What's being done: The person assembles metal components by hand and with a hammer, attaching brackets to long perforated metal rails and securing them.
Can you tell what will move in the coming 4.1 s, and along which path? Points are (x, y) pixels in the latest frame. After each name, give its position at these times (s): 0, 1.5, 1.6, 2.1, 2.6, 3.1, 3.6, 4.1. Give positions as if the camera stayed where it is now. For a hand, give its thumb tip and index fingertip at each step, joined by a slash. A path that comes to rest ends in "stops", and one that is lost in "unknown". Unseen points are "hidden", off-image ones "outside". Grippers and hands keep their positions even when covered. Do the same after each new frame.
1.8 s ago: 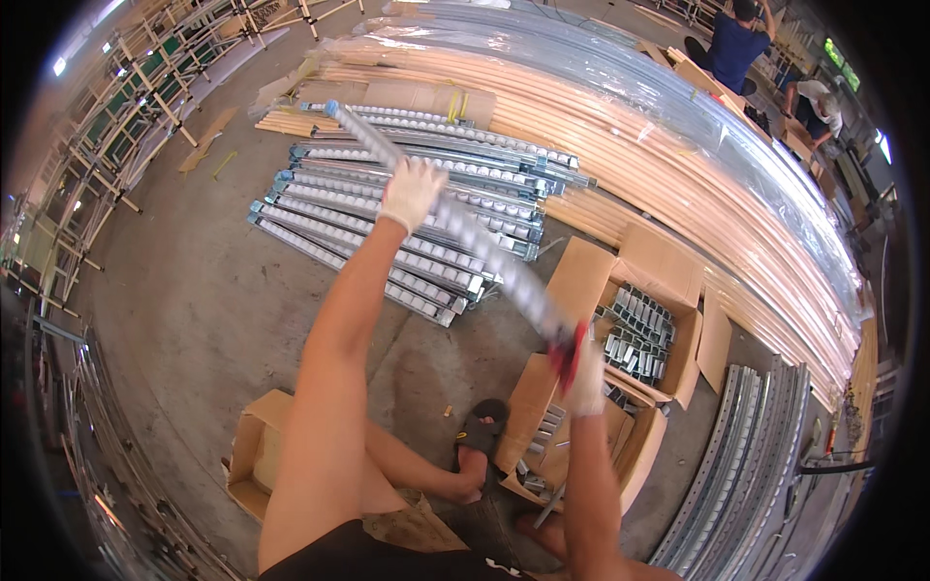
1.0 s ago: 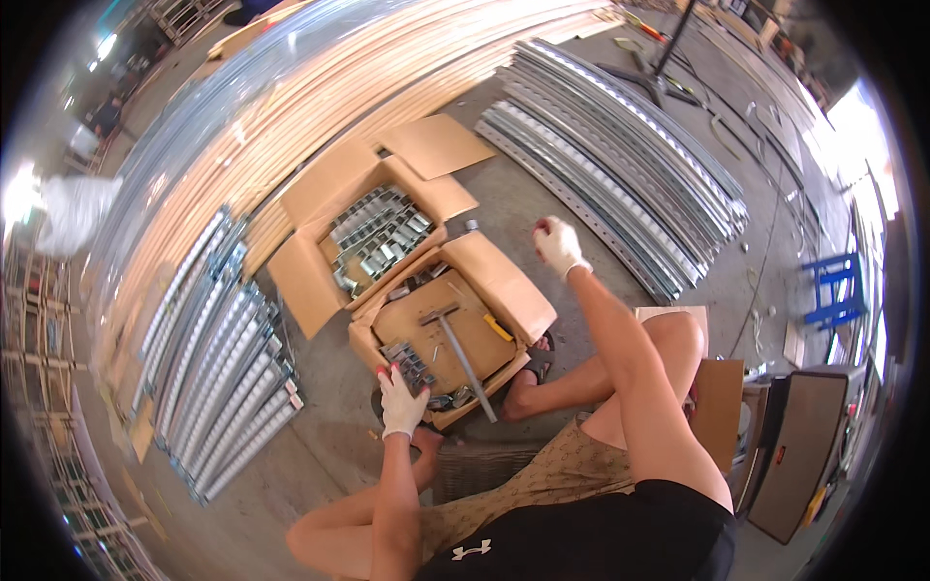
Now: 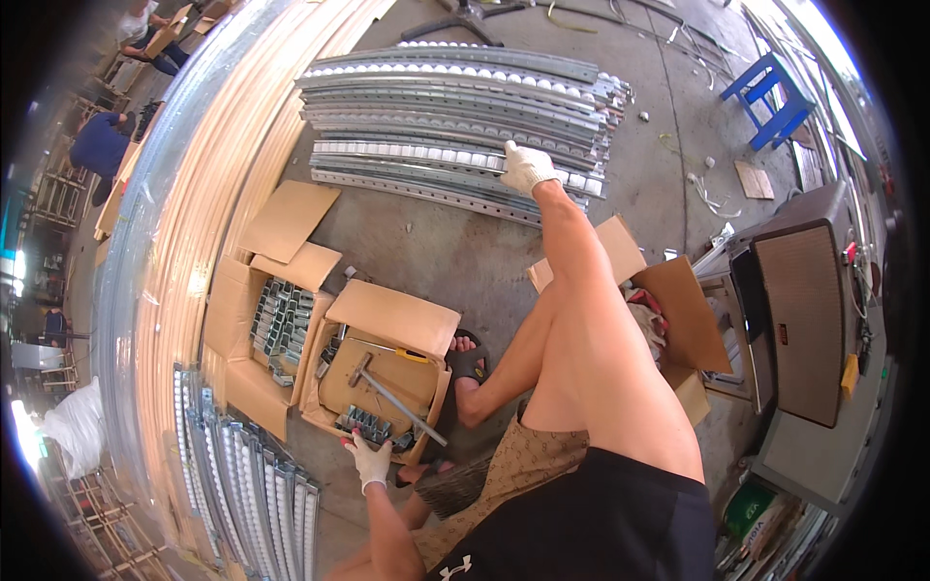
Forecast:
perforated metal rail with white rollers: (450, 157) (383, 493) (381, 493) (375, 498) (364, 511) stops
small metal end bracket: hidden hidden (366, 402) (397, 374) (392, 413) (369, 433) (368, 443) (370, 426)
left hand: (390, 443)/(352, 429) (380, 504)/(372, 490) (382, 499)/(369, 485) (396, 428)/(371, 416) (378, 452)/(348, 438) (382, 455)/(351, 439) (392, 449)/(356, 436) (386, 445)/(353, 435)
right hand: (507, 173)/(511, 157) (352, 401)/(355, 392) (354, 403)/(358, 392) (393, 374)/(393, 368) (377, 398)/(379, 396) (360, 417)/(365, 416) (362, 437)/(372, 426) (359, 398)/(369, 398)

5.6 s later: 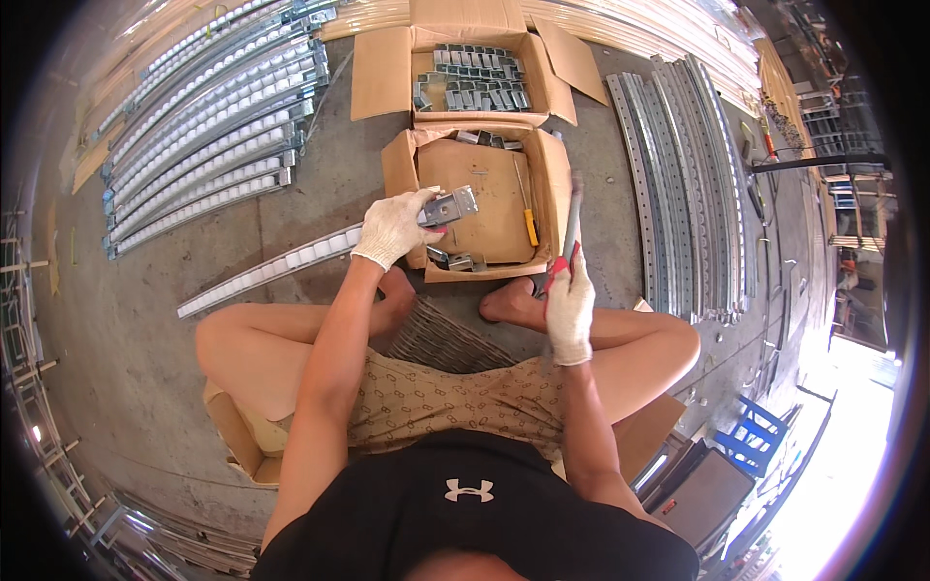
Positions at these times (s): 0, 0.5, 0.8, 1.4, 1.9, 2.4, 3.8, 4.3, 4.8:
perforated metal rail with white rollers: (308, 254) (321, 254) (338, 231) (336, 232) (327, 235) (110, 151) (360, 217) (362, 222) (353, 234)
small metal end bracket: (452, 206) (453, 212) (471, 182) (462, 183) (458, 187) hidden (222, 231) (219, 263) (221, 294)
small metal end bracket: hidden hidden hidden hidden hidden hidden (431, 107) (555, 187) (522, 219)
metal-handled hammer: (573, 232) (544, 251) (533, 249) (555, 235) (503, 246) (515, 209) (483, 204) stops
left hand: (440, 232)/(435, 192) (386, 254)/(379, 209) (376, 229)/(370, 206) (377, 231)/(373, 204) (377, 227)/(379, 202) unknown
right hand: (556, 265)/(565, 246) (543, 265)/(542, 258) (522, 258)/(525, 241) (550, 261)/(559, 231) (503, 287)/(504, 265) (500, 237)/(518, 217) (426, 116)/(432, 112) (571, 169)/(566, 169) (527, 204)/(524, 200)

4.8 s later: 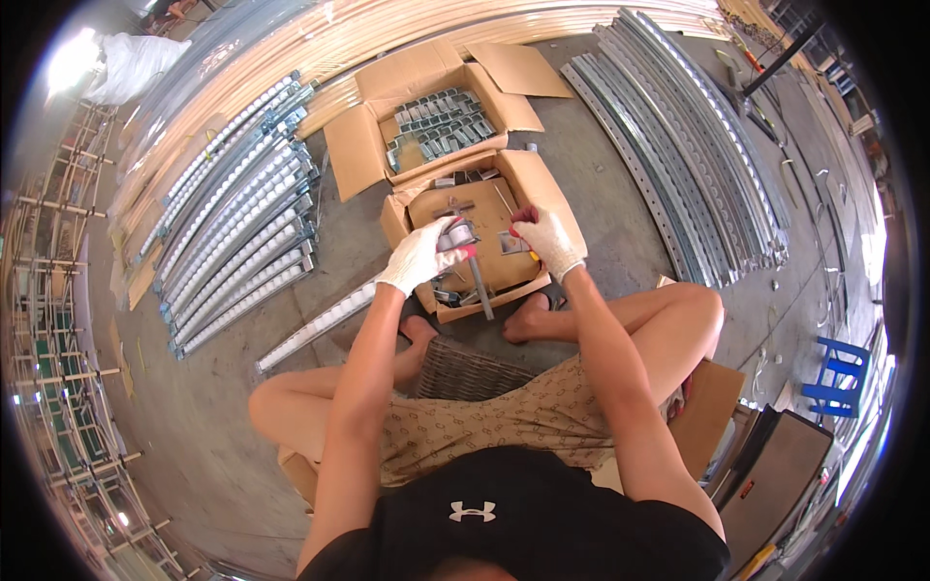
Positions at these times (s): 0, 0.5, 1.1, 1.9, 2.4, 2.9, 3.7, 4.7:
perforated metal rail with white rollers: (363, 296) (365, 304) (348, 314) (357, 311) (355, 312) (354, 305) (348, 308) (368, 303)
small metal end bracket: (266, 363) (261, 361) (252, 367) (248, 370) (250, 370) (251, 365) (251, 367) (267, 354)
small metal end bracket: (514, 241) (498, 261) (508, 257) (521, 252) (525, 251) hidden hidden (499, 262)
left hand: (465, 257)/(454, 224) (464, 262)/(456, 237) (473, 257)/(466, 238) (472, 259)/(465, 240) (471, 257)/(465, 238) (471, 242)/(470, 233) (459, 247)/(457, 240) (467, 272)/(457, 237)
right hand: (513, 226)/(512, 222) (502, 250)/(504, 247) (474, 242)/(481, 242) (479, 238)/(475, 238) (490, 237)/(483, 239) (468, 239)/(484, 244) (466, 258)/(472, 253) (511, 256)/(506, 248)

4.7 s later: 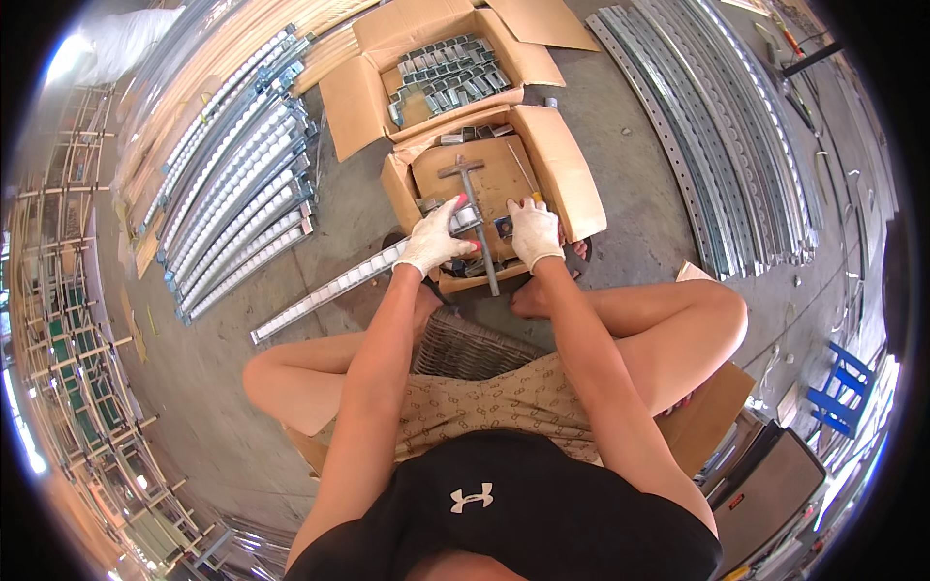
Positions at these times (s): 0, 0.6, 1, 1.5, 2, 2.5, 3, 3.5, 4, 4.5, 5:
perforated metal rail with white rollers: (363, 273) (352, 280) (346, 285) (336, 289) (332, 290) (327, 301) (324, 306) (324, 303) (328, 304) (328, 306) (332, 291)
small metal end bracket: (260, 334) (251, 344) (248, 349) (240, 351) (241, 351) (234, 354) (232, 351) (233, 350) (235, 352) (236, 354) (241, 345)
small metal end bracket: (506, 227) (515, 211) (478, 225) (462, 227) (453, 220) (446, 248) (438, 258) (433, 254) (439, 260) (441, 253) (446, 229)
left hand: (470, 239)/(459, 200) (467, 245)/(460, 212) (459, 251)/(449, 210) (454, 256)/(440, 213) (449, 255)/(432, 208) (446, 269)/(426, 224) (439, 278)/(416, 231) (439, 277)/(415, 231) (442, 278)/(420, 230) (449, 276)/(426, 227) (410, 275)/(382, 229)
right hand: (520, 220)/(514, 211) (504, 234)/(519, 220) (498, 226)/(499, 216) (469, 240)/(467, 208) (450, 219)/(458, 199) (449, 247)/(448, 222) (438, 260)/(436, 230) (433, 257)/(430, 227) (442, 265)/(434, 233) (441, 250)/(436, 229) (433, 222)/(436, 203)

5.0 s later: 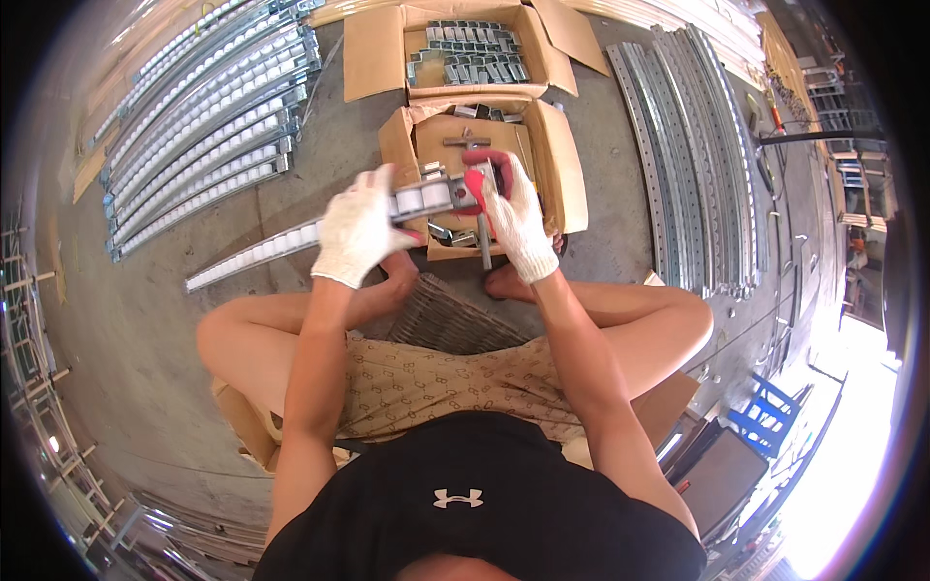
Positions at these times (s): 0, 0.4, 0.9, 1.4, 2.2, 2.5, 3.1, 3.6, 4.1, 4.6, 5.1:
perforated metal rail with white rollers: (323, 231) (316, 201) (319, 201) (304, 214) (111, 139) (23, 246) (298, 181) (250, 136) (276, 180) (282, 167) (273, 167)
small metal end bracket: (193, 283) (183, 284) (183, 288) (177, 294) (217, 253) (251, 223) (479, 236) (439, 121) (464, 151) (482, 134) (460, 176)
small metal end bracket: (468, 189) (445, 145) (450, 143) (434, 157) hidden (121, 51) (140, 151) (80, 176) (106, 241) (116, 231) (118, 192)
metal-handled hammer: (478, 196) (479, 187) (558, 199) (525, 210) (477, 171) (488, 181) stops
left hand: (407, 232)/(390, 176) (361, 198)/(352, 172) (366, 193)/(360, 170) (369, 198)/(362, 172) (142, 99)/(109, 97) unknown
right hand: (470, 177)/(469, 160) (467, 202)/(481, 200) (554, 215)/(530, 219) (528, 222)/(506, 238) (456, 194)/(466, 168) (374, 203)/(378, 152) (478, 241)/(488, 236) (444, 131)/(434, 109) (590, 97)/(540, 90) (495, 94)/(458, 111) (460, 147)/(461, 164)

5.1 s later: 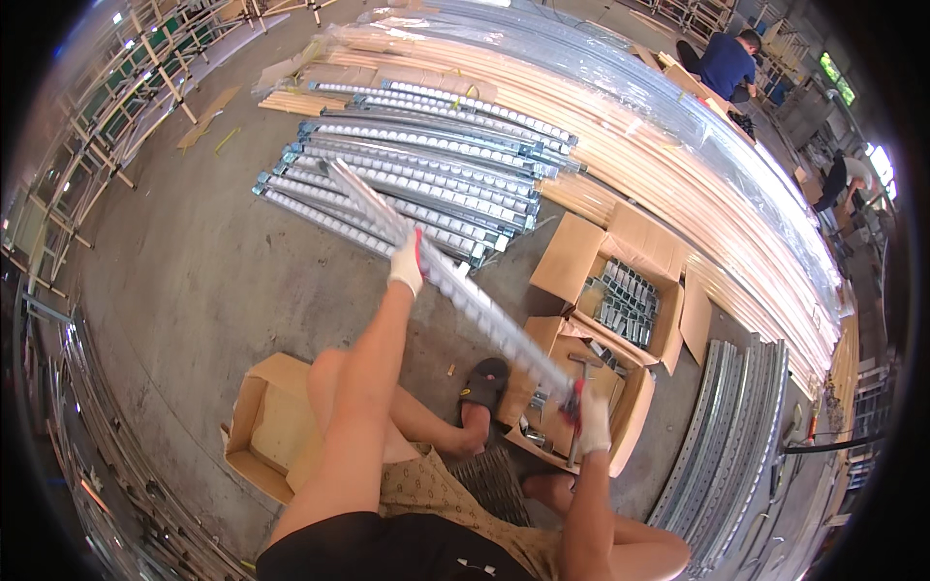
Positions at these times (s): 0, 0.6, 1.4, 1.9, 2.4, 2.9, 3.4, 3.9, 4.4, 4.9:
stack of perforated metal rails: (727, 447) (727, 447) (727, 447) (727, 447) (730, 471) (742, 480) (730, 462) (729, 455) (706, 462) (711, 459)
left hand: (413, 228)/(419, 238) (517, 353)/(518, 350) outside outside (659, 572)/(662, 578) (551, 475)/(549, 470) (518, 454)/(507, 446) (514, 450)/(499, 441) (506, 448)/(494, 438) (529, 461)/(526, 446)
right hand: (581, 375)/(572, 387) (576, 365)/(571, 364) (676, 496)/(675, 501) (715, 525)/(737, 526) (710, 529)/(739, 526) (694, 527)/(721, 524) (764, 477)/(762, 486) (753, 481)/(748, 490) (708, 484)/(723, 487) (710, 495)/(721, 492)

